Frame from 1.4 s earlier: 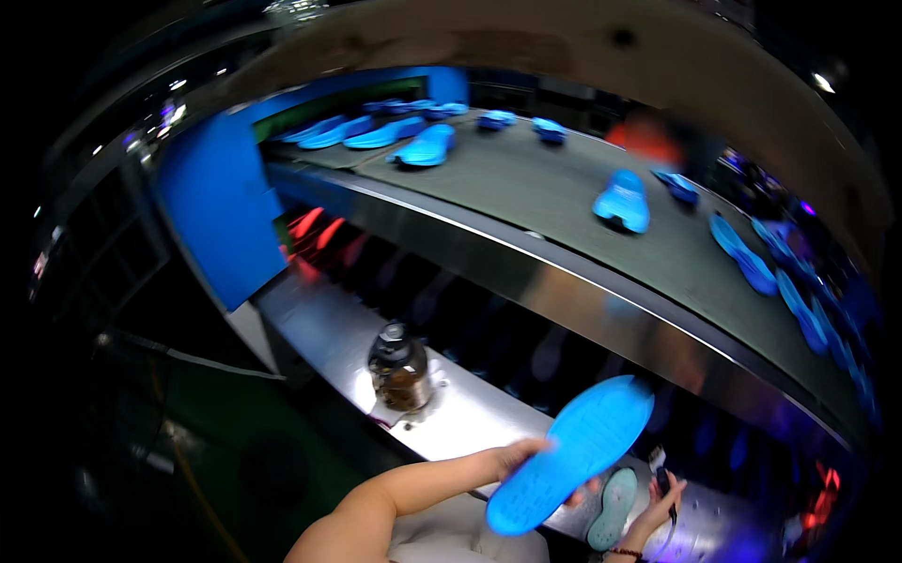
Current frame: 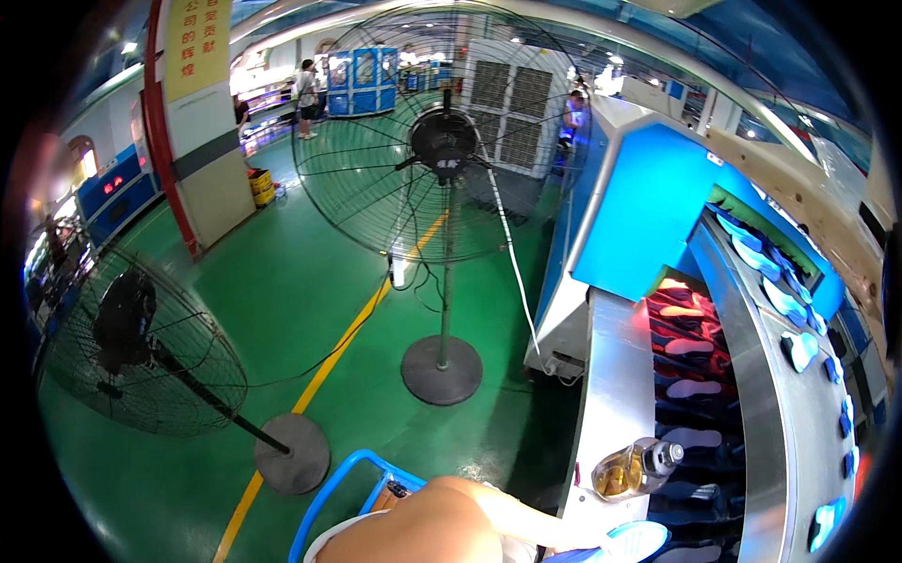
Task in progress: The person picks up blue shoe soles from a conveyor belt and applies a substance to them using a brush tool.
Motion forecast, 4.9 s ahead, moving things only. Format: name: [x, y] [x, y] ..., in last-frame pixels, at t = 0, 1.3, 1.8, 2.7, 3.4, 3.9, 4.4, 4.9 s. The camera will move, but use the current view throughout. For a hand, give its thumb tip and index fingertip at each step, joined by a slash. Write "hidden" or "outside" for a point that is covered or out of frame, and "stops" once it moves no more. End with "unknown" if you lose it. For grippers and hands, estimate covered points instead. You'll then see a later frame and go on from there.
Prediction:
blue shoe sole: [613, 546] outside outside outside outside outside outside outside
left hand: [605, 549]/outside outside outside outside [697, 561]/outside [687, 560]/outside [686, 554]/outside [695, 561]/outside

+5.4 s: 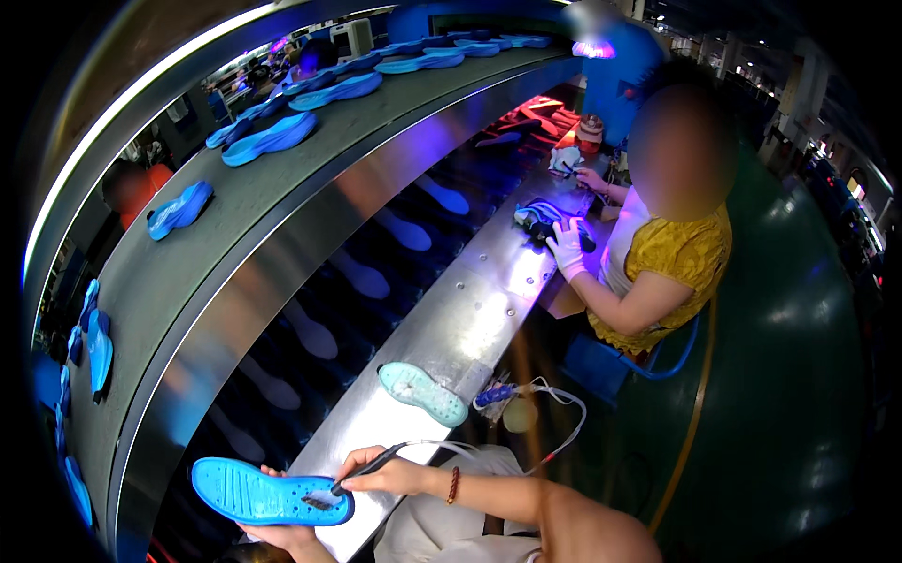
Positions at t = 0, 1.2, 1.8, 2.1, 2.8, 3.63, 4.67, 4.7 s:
blue shoe sole: [271, 495] [294, 507] [302, 504] [299, 510] [283, 500] [257, 483] [364, 412] [365, 413]
black-handled brush with tube: [358, 473] [371, 479] [378, 479] [377, 479] [374, 473] [372, 465] [424, 452] [428, 447]
left hand: [235, 519]/[242, 473] [263, 512]/[274, 476] [262, 513]/[277, 480] [265, 522]/[278, 489] [272, 503]/[287, 467] [253, 527]/[256, 468] [326, 429]/[361, 416] [326, 430]/[363, 419]
right hand: [347, 487]/[338, 483] [355, 492]/[355, 491] [362, 491]/[359, 489] [361, 493]/[359, 490] [361, 483]/[359, 483] [360, 473]/[351, 471] [426, 465]/[408, 467] [432, 462]/[414, 465]

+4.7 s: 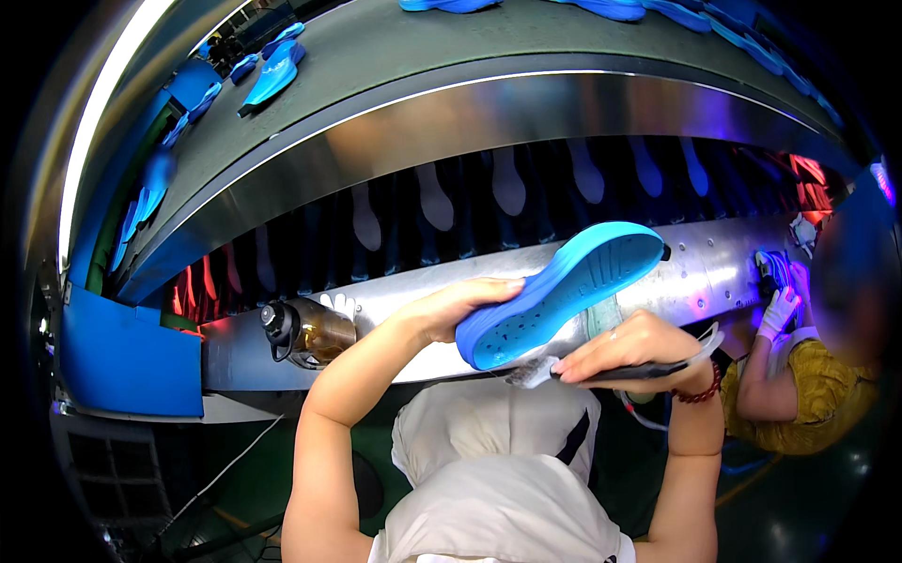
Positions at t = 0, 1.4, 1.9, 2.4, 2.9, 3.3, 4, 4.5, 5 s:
blue shoe sole: [560, 294] [508, 305] [482, 290] [465, 259] [446, 271] [440, 265] [410, 295] [407, 301] [403, 284]
black-handled brush with tube: [599, 372] [548, 322] [554, 374] [572, 336] [580, 342] [546, 312] [505, 330] [506, 330] [505, 323]
left hand: [518, 282]/[545, 296] [456, 264]/[523, 265] [421, 254]/[496, 232] [395, 234]/[475, 208] [380, 242]/[447, 214] [377, 239]/[436, 209] [363, 279]/[402, 257] [372, 279]/[409, 265] [357, 261]/[396, 240]
right hand: [587, 386]/[574, 376] [543, 326]/[542, 315] [535, 374]/[525, 355] [560, 349]/[556, 332] [548, 368]/[537, 352] [525, 326]/[518, 311] [490, 334]/[482, 325] [486, 330]/[478, 325] [492, 321]/[481, 312]

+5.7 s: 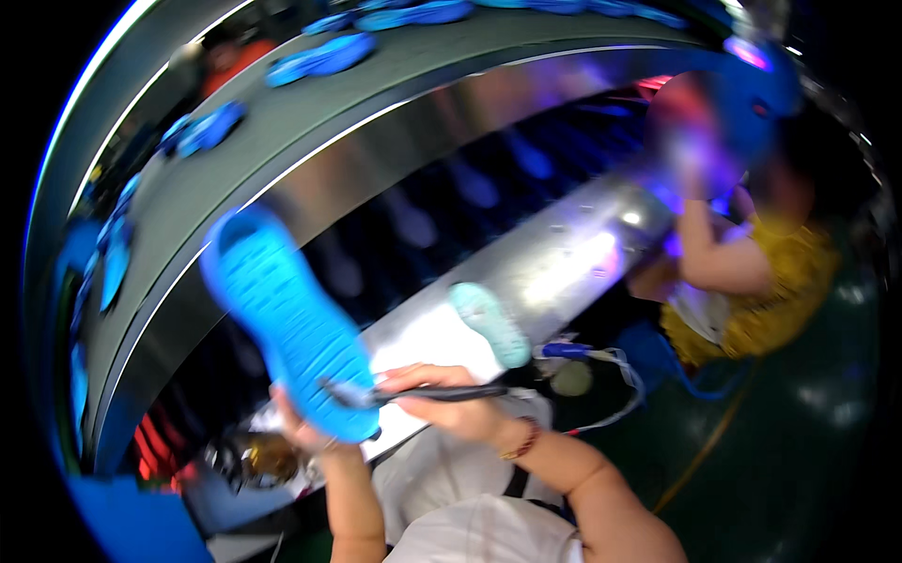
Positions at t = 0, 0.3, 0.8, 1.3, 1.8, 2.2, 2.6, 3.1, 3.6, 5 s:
blue shoe sole: [292, 327] [331, 296] [354, 286] [368, 294] [427, 368] [415, 385] [399, 359] [396, 347] [384, 346] [140, 223]
blue shoe sole: [211, 127] [211, 127] [211, 127] [211, 127] [211, 127] [211, 127] [211, 127] [211, 127] [211, 127] [294, 93]
black-handled brush with tube: [416, 393] [423, 416] [434, 403] [456, 436] [460, 414] [489, 408] [463, 378] [454, 322] [449, 371] [464, 299]
left hand: [271, 389]/[297, 344] [295, 354]/[331, 313] [313, 332]/[349, 302] [322, 322]/[360, 305] [378, 359]/[414, 358] [381, 374]/[410, 373] [352, 357]/[390, 350] [362, 357]/[398, 343] [351, 363]/[380, 351] [291, 115]/[277, 123]
right hand: [402, 405]/[386, 389] [415, 428]/[402, 414] [430, 416]/[417, 402] [438, 440]/[422, 437] [458, 420]/[437, 425] [493, 412]/[475, 416] [462, 392]/[441, 380] [440, 322]/[437, 313] [447, 346]/[439, 370] [480, 285]/[460, 291]

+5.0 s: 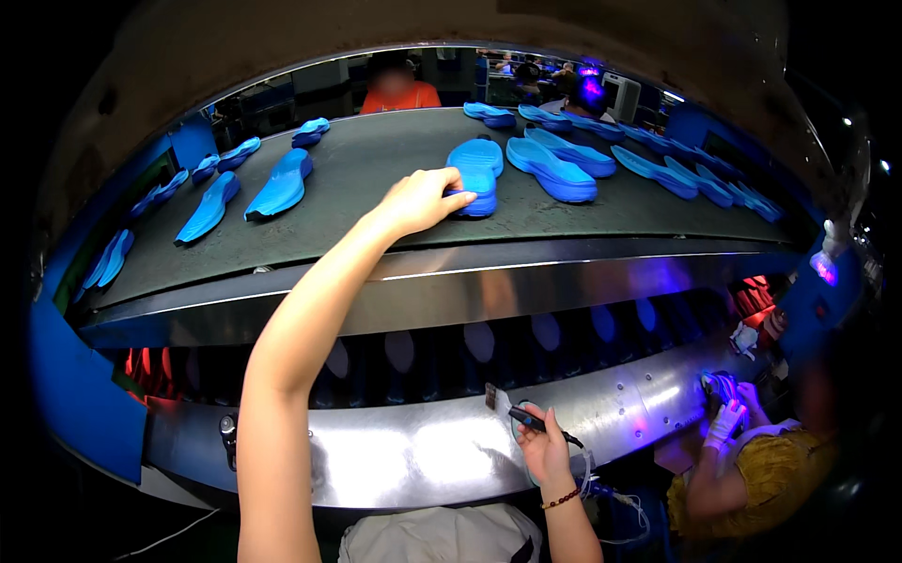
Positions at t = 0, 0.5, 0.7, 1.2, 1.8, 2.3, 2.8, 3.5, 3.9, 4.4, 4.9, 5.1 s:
blue shoe sole: [475, 175] [384, 311] [427, 449] [476, 462] [441, 436] [462, 455] [440, 422] [431, 397] [445, 382] [513, 448] [485, 464] [475, 450]
black-handled brush with tube: [528, 418] [577, 402] [569, 419] [526, 437] [488, 487] [514, 477] [519, 498] [525, 469] [522, 461] [520, 510] [528, 492] [541, 476]
left hand: [474, 199]/[455, 195] [352, 417]/[369, 372] [416, 460]/[448, 447] [424, 440]/[496, 444] [396, 426]/[453, 421] [412, 429]/[471, 428] [379, 409]/[465, 402] [370, 388]/[452, 375] [403, 410]/[466, 385] [480, 447]/[499, 449] [448, 449]/[471, 452] [415, 426]/[451, 438]
right hand: [548, 412]/[528, 410] [577, 405]/[580, 393] [568, 424]/[568, 410] [520, 437]/[517, 427] [475, 487]/[471, 472] [500, 482]/[494, 474] [497, 511]/[491, 497] [512, 482]/[510, 465] [520, 471]/[515, 458] [510, 525]/[502, 515] [522, 506]/[513, 495] [531, 487]/[525, 475]

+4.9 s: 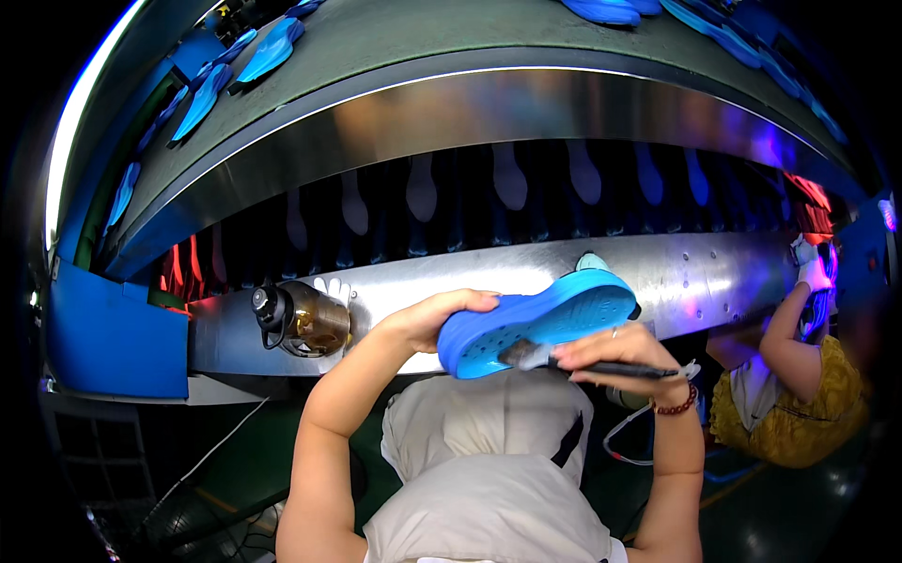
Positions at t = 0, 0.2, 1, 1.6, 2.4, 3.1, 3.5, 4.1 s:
blue shoe sole: [536, 324] [525, 306] [511, 310] [481, 288] [492, 229] [518, 214] [551, 324] [525, 317]
black-handled brush with tube: [585, 363] [602, 343] [557, 314] [574, 347] [559, 339] [557, 378] [579, 396] [599, 344]
left hand: [493, 302]/[520, 309] [455, 275]/[497, 290] [462, 269]/[530, 274] [416, 252]/[501, 236] [433, 272]/[501, 240] [450, 226]/[515, 225] [528, 294]/[545, 313] [496, 295]/[518, 307]
right hand: [576, 381]/[567, 365] [589, 357]/[583, 340] [543, 320]/[542, 311] [553, 355]/[554, 336] [563, 348]/[559, 332] [540, 389]/[538, 373] [565, 410]/[551, 400] [584, 361]/[577, 344]

